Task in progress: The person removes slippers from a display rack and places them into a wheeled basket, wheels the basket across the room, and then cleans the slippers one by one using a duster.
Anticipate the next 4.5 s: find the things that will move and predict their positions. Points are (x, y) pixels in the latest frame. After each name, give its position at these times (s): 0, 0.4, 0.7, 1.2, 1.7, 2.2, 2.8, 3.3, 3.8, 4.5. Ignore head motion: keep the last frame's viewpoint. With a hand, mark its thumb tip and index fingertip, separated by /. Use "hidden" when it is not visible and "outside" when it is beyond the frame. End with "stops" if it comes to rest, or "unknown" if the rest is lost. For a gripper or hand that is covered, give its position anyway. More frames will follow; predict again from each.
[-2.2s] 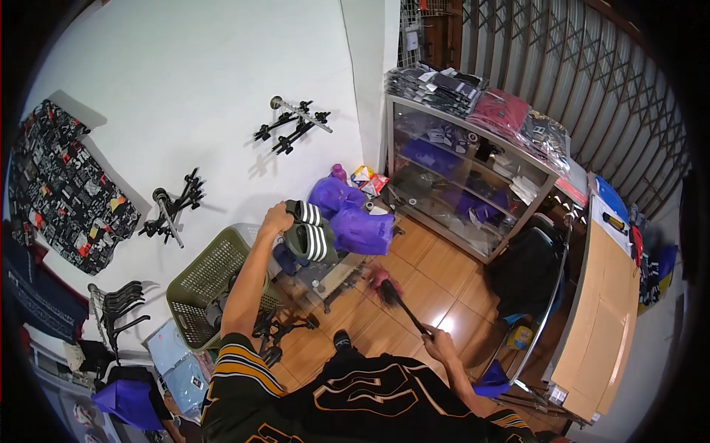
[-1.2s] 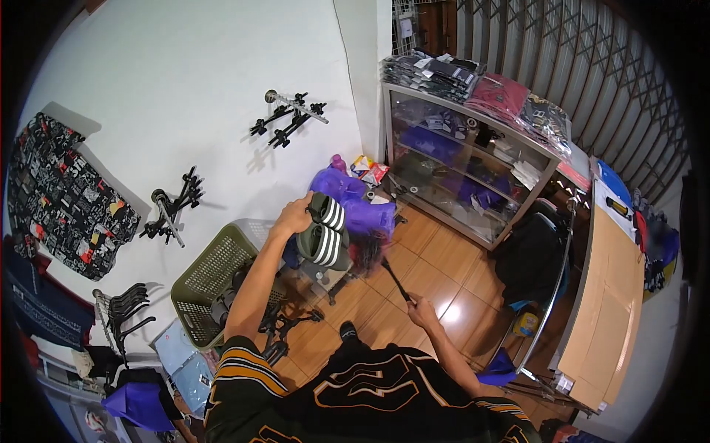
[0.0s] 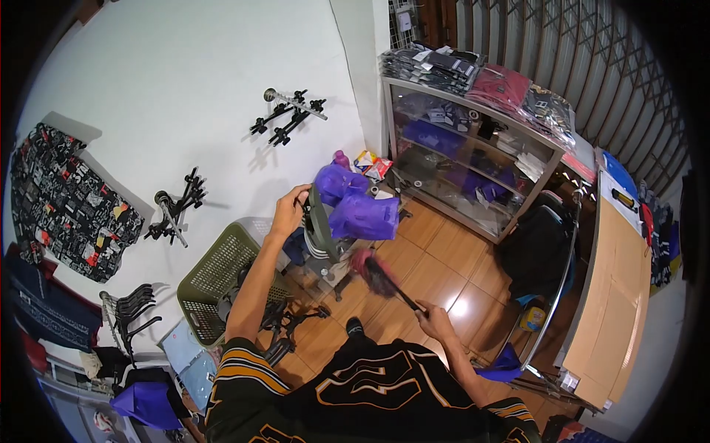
red feather duster with black handle: (392, 286) (369, 248) (398, 257) (403, 291) (405, 263) (398, 272) (405, 302) (417, 317) (389, 281) (375, 274)
pair of green slippers with white stripes: (318, 233) (333, 234) (331, 233) (334, 236) (330, 241) (316, 248) (312, 246) (302, 248) stops
left hand: (306, 191)/(308, 187) (325, 197)/(330, 194) (323, 195)/(327, 192) (307, 197)/(302, 200) (301, 216)/(291, 218) (305, 232)/(302, 243) (295, 239)/(291, 246) (292, 242)/(294, 231) (292, 245)/(299, 234) (293, 241)/(292, 232)
right hand: (418, 311)/(420, 301) (409, 292)/(409, 282) (425, 301)/(425, 294) (424, 312)/(424, 305) (436, 303)/(436, 296) (436, 311)/(436, 304) (425, 318)/(424, 318) (434, 342)/(436, 342) (403, 304)/(409, 305) (387, 290)/(393, 292)

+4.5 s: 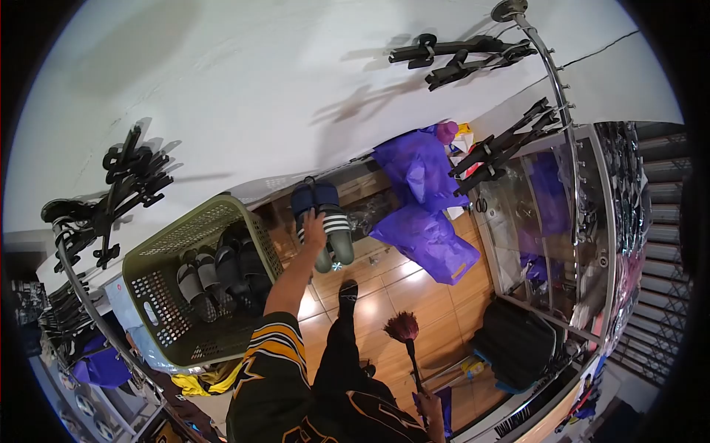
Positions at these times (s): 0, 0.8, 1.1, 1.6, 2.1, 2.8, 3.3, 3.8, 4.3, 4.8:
red feather duster with black handle: (410, 350) (406, 354) (413, 355) (384, 358) (334, 368) (333, 359) (368, 378) outside outside (504, 442)
pair of grey slippers: (203, 284) (203, 284) (203, 284) (203, 284) (203, 284) (202, 291) (178, 379) outside outside (442, 437)
left hand: (319, 230)/(323, 212) (356, 364)/(351, 351) (322, 386)/(318, 372) (211, 320)/(209, 312) (194, 276)/(193, 269) (183, 276)/(182, 264) (148, 368)/(138, 356) outside outside/(432, 442) (421, 437)/(442, 429)
right hand: (420, 394)/(420, 389) (411, 382)/(411, 380) (415, 375)/(414, 376) (387, 381)/(387, 383) (344, 399)/(350, 399) (339, 394)/(345, 393) (374, 409)/(376, 402) outside outside outside

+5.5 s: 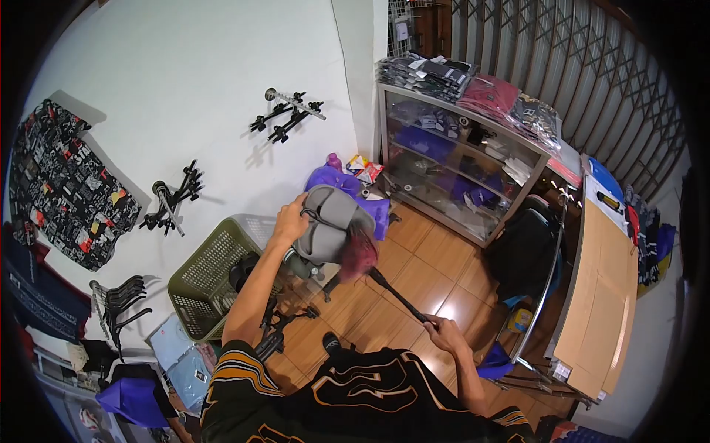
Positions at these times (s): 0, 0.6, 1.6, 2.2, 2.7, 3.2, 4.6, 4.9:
red feather duster with black handle: (384, 284) (396, 296) (368, 300) (382, 306) (370, 302) (377, 251) (412, 325) (400, 305)
pair of grey slippers: (332, 226) (327, 247) (317, 263) (315, 251) (312, 248) (303, 245) (314, 243) (319, 254)
left hand: (303, 213)/(305, 191) (308, 220)/(325, 207) (299, 238)/(292, 236) (287, 235)/(290, 214) (291, 229)/(305, 219) (291, 212)/(293, 204) (300, 216)/(303, 208) (298, 228)/(296, 221)
right hand: (426, 324)/(426, 318) (443, 329)/(441, 322) (430, 338)/(428, 334) (422, 331)/(423, 325) (429, 328)/(424, 327) (420, 311)/(415, 322) (430, 334)/(431, 336) (431, 332)/(430, 333)

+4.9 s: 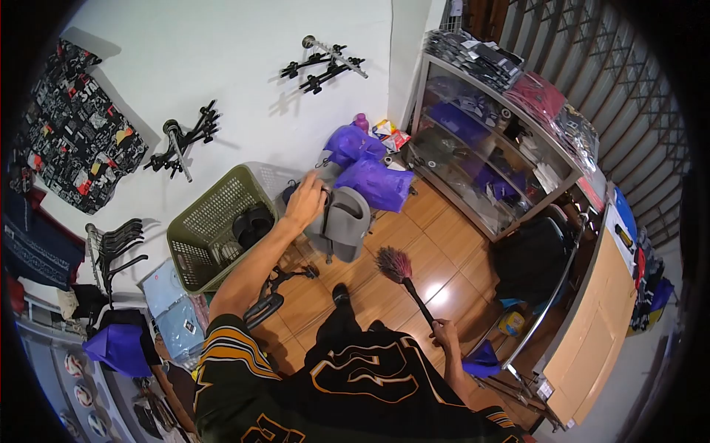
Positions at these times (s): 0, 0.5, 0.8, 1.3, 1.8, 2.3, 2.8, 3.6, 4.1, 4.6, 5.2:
red feather duster with black handle: (409, 288) (407, 296) (408, 295) (397, 271) (389, 258) (392, 256) (387, 253) (380, 271) (350, 268) (341, 277) (338, 273)
pair of grey slippers: (339, 221) (330, 232) (329, 236) (326, 232) (327, 233) (323, 231) stops
left hand: (323, 190)/(322, 182) (314, 212)/(321, 200) (310, 216)/(317, 205) (310, 212)/(313, 204) (308, 211)/(308, 206) (305, 207)/(302, 204) (342, 235)/(340, 237) (290, 256)/(290, 256) (243, 214)/(242, 212) (245, 213)/(245, 207) (228, 214)/(230, 205)
right hand: (435, 322)/(433, 322) (426, 324)/(425, 327) (421, 323)/(421, 330) (412, 295)/(411, 301) (406, 278)/(405, 285) (410, 277)/(412, 283) (404, 277)/(407, 282) (403, 285)/(410, 292) (377, 288)/(384, 292) (356, 302)/(366, 309) (354, 301)/(363, 307)

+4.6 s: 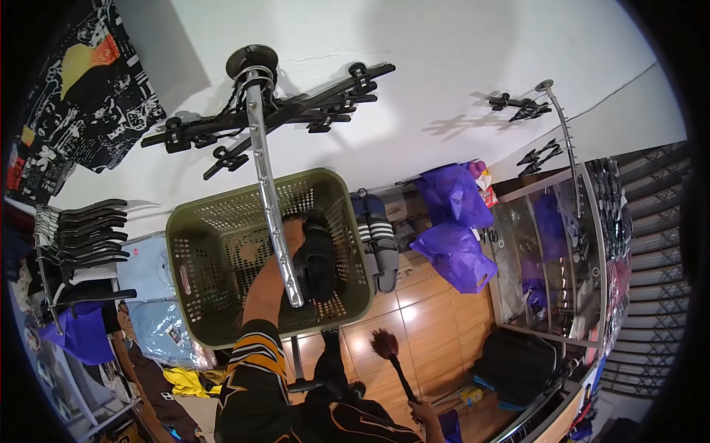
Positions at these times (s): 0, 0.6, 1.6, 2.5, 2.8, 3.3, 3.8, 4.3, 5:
red feather duster with black handle: (395, 363) (397, 364) (504, 425) (560, 424) (515, 424) (498, 426) outside (544, 419) (488, 428)
pair of black slippers: (314, 257) (306, 264) (477, 398) (532, 382) (535, 387) (528, 387) (527, 377) (518, 390) (520, 407)
left hand: (300, 231)/(301, 219) (285, 245)/(293, 230) (499, 392)/(516, 385) (552, 374)/(564, 365) (554, 382)/(566, 375) (549, 381)/(562, 372) (542, 374)/(553, 366) (540, 383)/(553, 377) (552, 401)/(558, 391)
right hand: (408, 403)/(411, 407) (408, 402)/(409, 405) outside outside outside outside outside outside outside

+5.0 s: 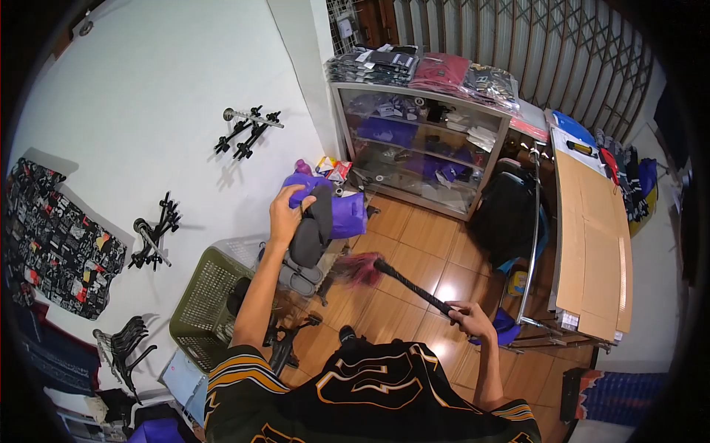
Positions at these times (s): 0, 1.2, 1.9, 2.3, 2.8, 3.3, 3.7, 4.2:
red feather duster with black handle: (393, 275) (394, 295) (407, 282) (376, 244) (402, 206) (390, 265) (350, 272) (415, 298)
pair of black slippers: (312, 227) (313, 232) (320, 230) (317, 233) (314, 241) (302, 263) (285, 253) (278, 256)
left hand: (311, 195)/(301, 188) (298, 202)/(296, 211) (301, 200)/(302, 210) (298, 196)/(287, 197) (283, 215)/(294, 197) (282, 226)/(278, 222) (263, 227)/(257, 228) (267, 243)/(271, 232)
right hand: (451, 313)/(446, 305) (434, 318)/(436, 310) (432, 302)/(431, 293) (437, 304)/(430, 299) (450, 292)/(448, 282) (445, 303)/(445, 296) (432, 303)/(425, 298) (443, 319)/(441, 320)

